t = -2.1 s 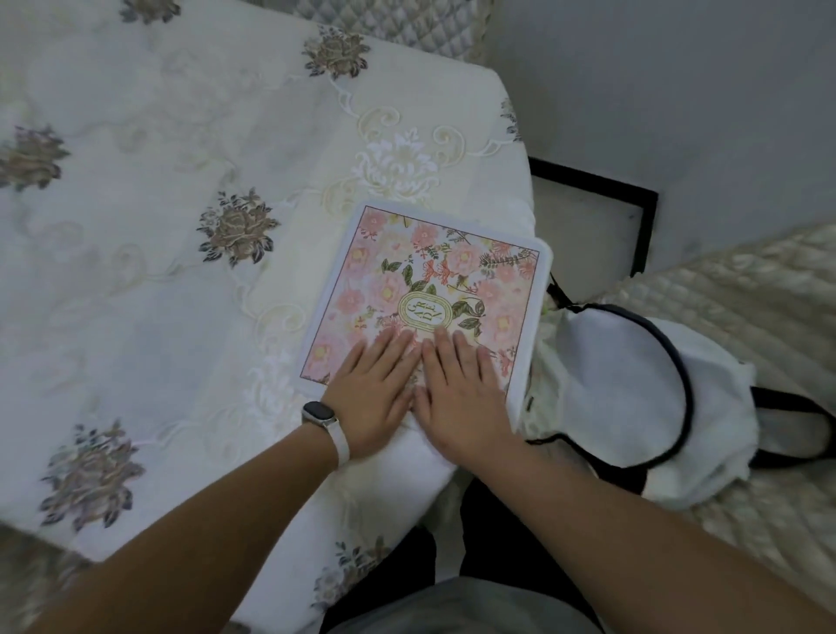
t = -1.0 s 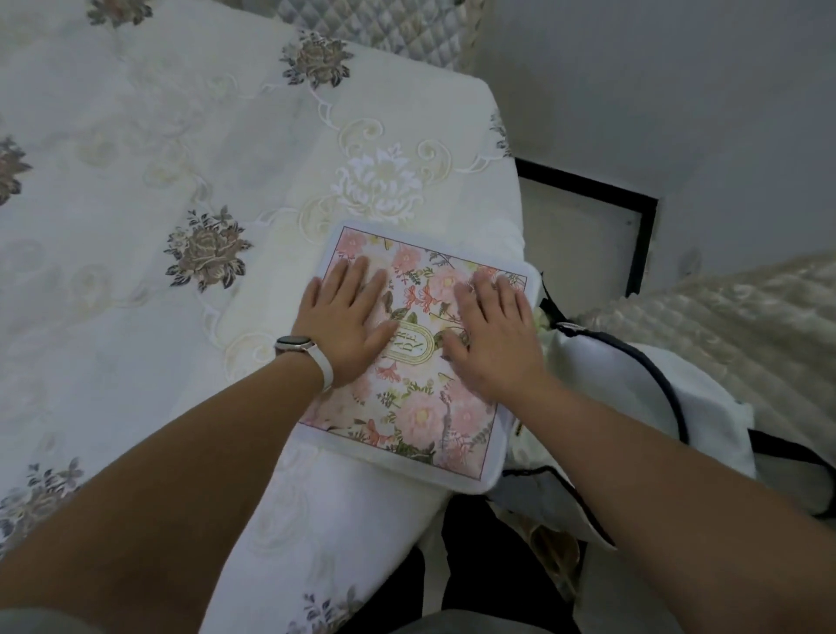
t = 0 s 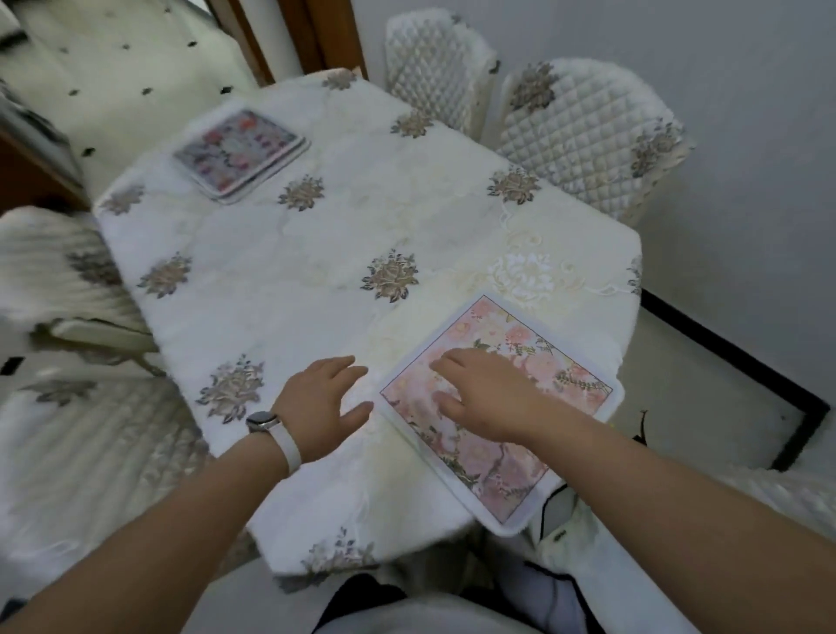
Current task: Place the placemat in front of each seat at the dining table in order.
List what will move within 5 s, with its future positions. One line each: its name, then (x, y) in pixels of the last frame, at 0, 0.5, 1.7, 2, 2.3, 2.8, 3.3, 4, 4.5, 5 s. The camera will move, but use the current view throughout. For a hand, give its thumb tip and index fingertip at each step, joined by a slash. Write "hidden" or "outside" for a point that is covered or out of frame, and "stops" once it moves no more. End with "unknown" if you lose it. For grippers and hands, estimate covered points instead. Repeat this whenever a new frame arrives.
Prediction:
left hand: (370, 404)/(361, 374) (135, 518)/(138, 484) outside outside outside outside outside outside outside outside/(4, 69)
right hand: (434, 391)/(430, 358) (202, 492)/(216, 442) outside outside outside outside outside outside outside/(5, 100) (9, 74)/(35, 71)

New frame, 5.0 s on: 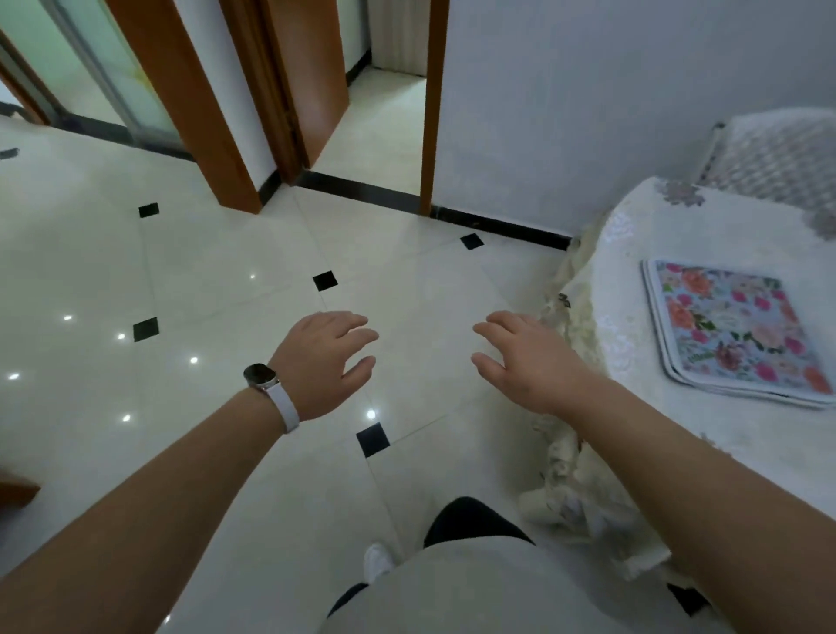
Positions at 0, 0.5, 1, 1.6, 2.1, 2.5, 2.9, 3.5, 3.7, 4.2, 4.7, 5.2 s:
blue floral placemat: (737, 328) (737, 328) (737, 328) (737, 328) (737, 328) (731, 322) (727, 327) (726, 333) (729, 333) (726, 315) (717, 328) (686, 508)
left hand: (367, 358)/(366, 342) (485, 249)/(485, 242) (628, 213)/(633, 211) (691, 224)/(694, 234) (723, 254)/(731, 261) (737, 268)/(731, 262) (736, 272)/(731, 272) (733, 281)/(741, 281) (740, 282)/(753, 281) (738, 266)/(749, 271) (739, 280)/(747, 287) (738, 438)/(751, 449)
right hand: (476, 354)/(478, 324) (541, 276)/(545, 266) (701, 243)/(705, 253) (756, 292)/(777, 308) (734, 341)/(753, 368) (751, 356)/(766, 387) (767, 378)/(780, 397) (759, 379)/(767, 394) (759, 382)/(766, 390) (751, 347)/(761, 355) (729, 362)/(739, 363) (661, 587)/(676, 607)

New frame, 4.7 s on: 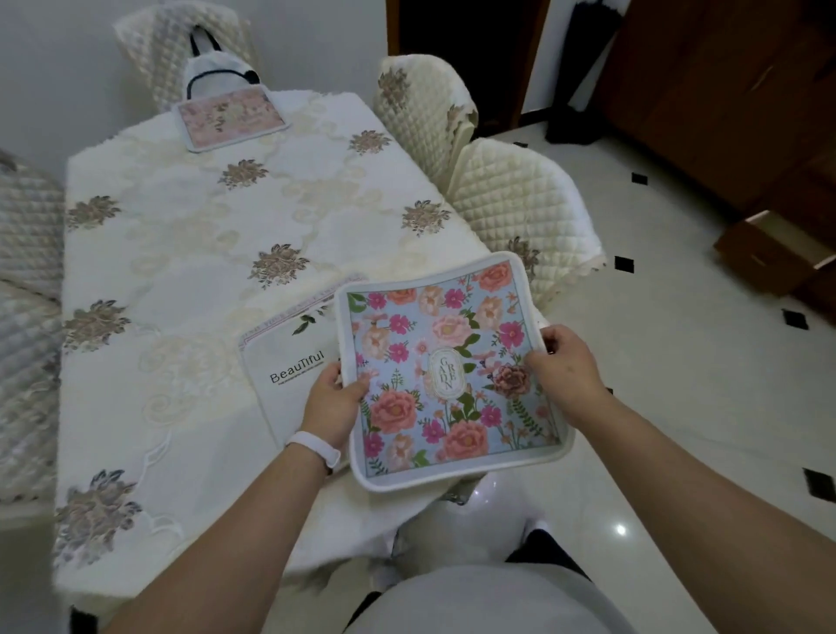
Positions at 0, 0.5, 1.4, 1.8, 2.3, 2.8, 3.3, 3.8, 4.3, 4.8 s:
blue floral placemat: (445, 373) (648, 333) (752, 232) (720, 147) (644, 115) (603, 78) (505, 41) (423, 37) (372, 71) (360, 109)
left hand: (370, 376)/(366, 367) (579, 323)/(572, 314) (693, 210)/(694, 203) (658, 143)/(662, 134) (600, 117)/(597, 112) (574, 83)/(566, 84) (479, 44)/(472, 44) (403, 51)/(400, 51) (372, 82)/(370, 87) (367, 113)/(368, 121)
right hand: (529, 349)/(527, 342) (738, 327)/(739, 318) (834, 240)/(835, 234) (801, 142)/(802, 135) (698, 102)/(698, 96) (635, 59)/(634, 55) (534, 26)/(532, 22) (440, 12)/(436, 8) (364, 49)/(360, 45) (340, 91)/(336, 90)

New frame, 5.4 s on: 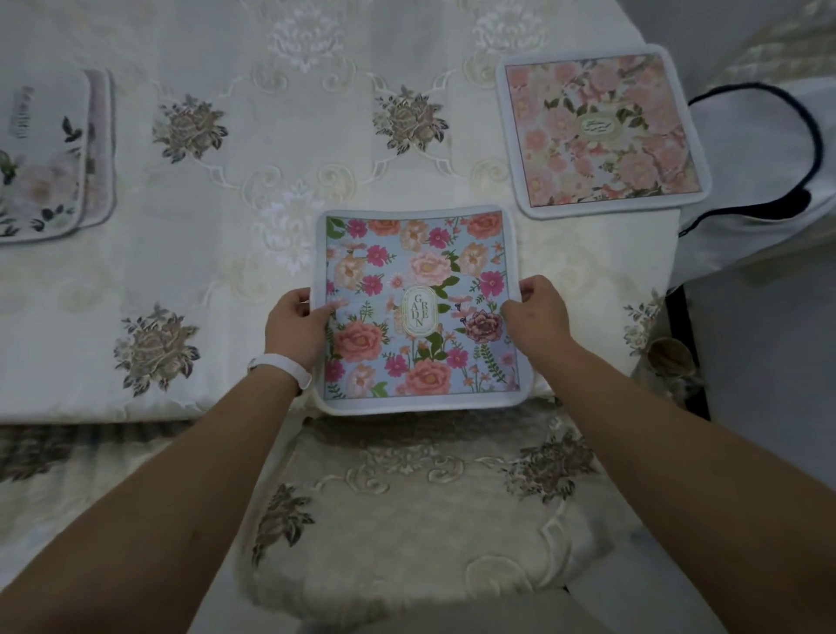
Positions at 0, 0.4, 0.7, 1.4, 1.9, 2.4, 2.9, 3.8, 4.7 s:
left hand: (341, 297)/(329, 293) (325, 317)/(313, 290) (346, 329)/(331, 298) (421, 261)/(407, 209) (387, 262)/(344, 223) (423, 371)/(410, 320) (396, 379)/(369, 321) (212, 479)/(186, 434) outside
right hand: (512, 302)/(516, 294) (512, 307)/(523, 292) (501, 313)/(515, 284) (400, 254)/(414, 205) (448, 262)/(482, 218) (411, 373)/(420, 320) (455, 375)/(462, 317) (345, 364)/(326, 309) outside

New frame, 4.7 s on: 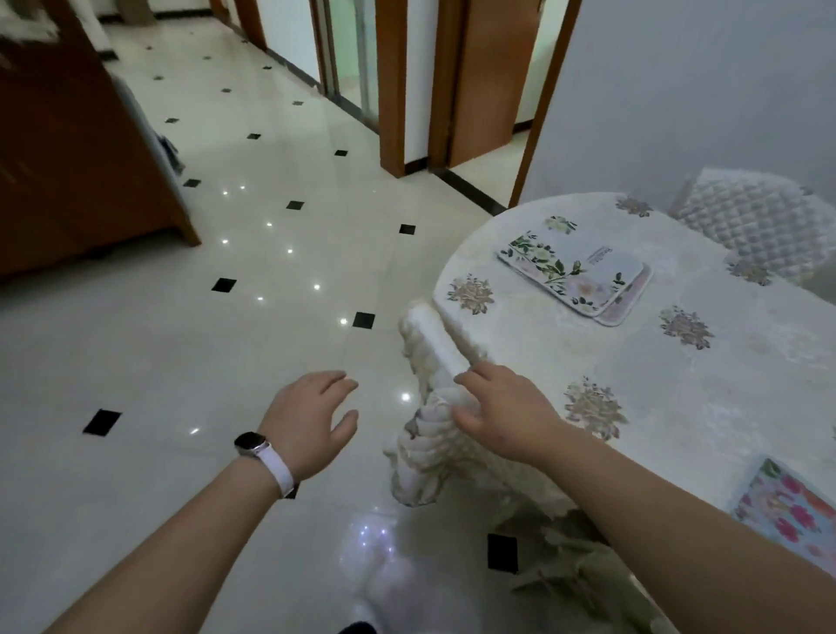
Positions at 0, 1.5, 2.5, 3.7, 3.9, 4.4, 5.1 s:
left hand: (350, 414)/(347, 395) (321, 170)/(322, 170) (409, 128)/(418, 133) (563, 180)/(567, 192) (574, 192)/(580, 211) (577, 216)/(592, 227) (577, 220)/(589, 228)
right hand: (452, 402)/(454, 377) (383, 182)/(392, 182) (447, 148)/(462, 154) (565, 209)/(575, 228) (553, 226)/(552, 249) (533, 242)/(526, 265) (530, 258)/(535, 267)

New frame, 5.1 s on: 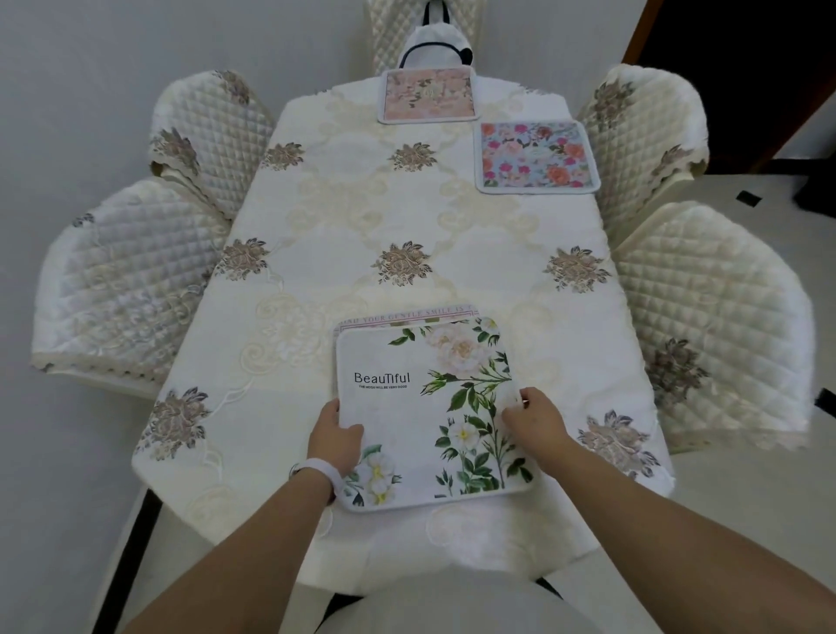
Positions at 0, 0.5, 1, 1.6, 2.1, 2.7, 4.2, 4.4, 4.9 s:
white floral "Beautiful" placemat: (428, 410) (431, 411) (276, 469) outside outside outside (138, 140) (167, 127) (255, 129)
left hand: (357, 427)/(353, 406) (359, 443)/(347, 417) (176, 552)/(161, 526) outside outside outside (64, 129)/(64, 112) (99, 111)/(100, 98) (204, 87)/(215, 85)
right hand: (511, 415)/(509, 403) (519, 398)/(514, 387) (350, 442)/(345, 426) outside outside outside (145, 139)/(145, 131) (172, 128)/(174, 123) (248, 147)/(257, 141)

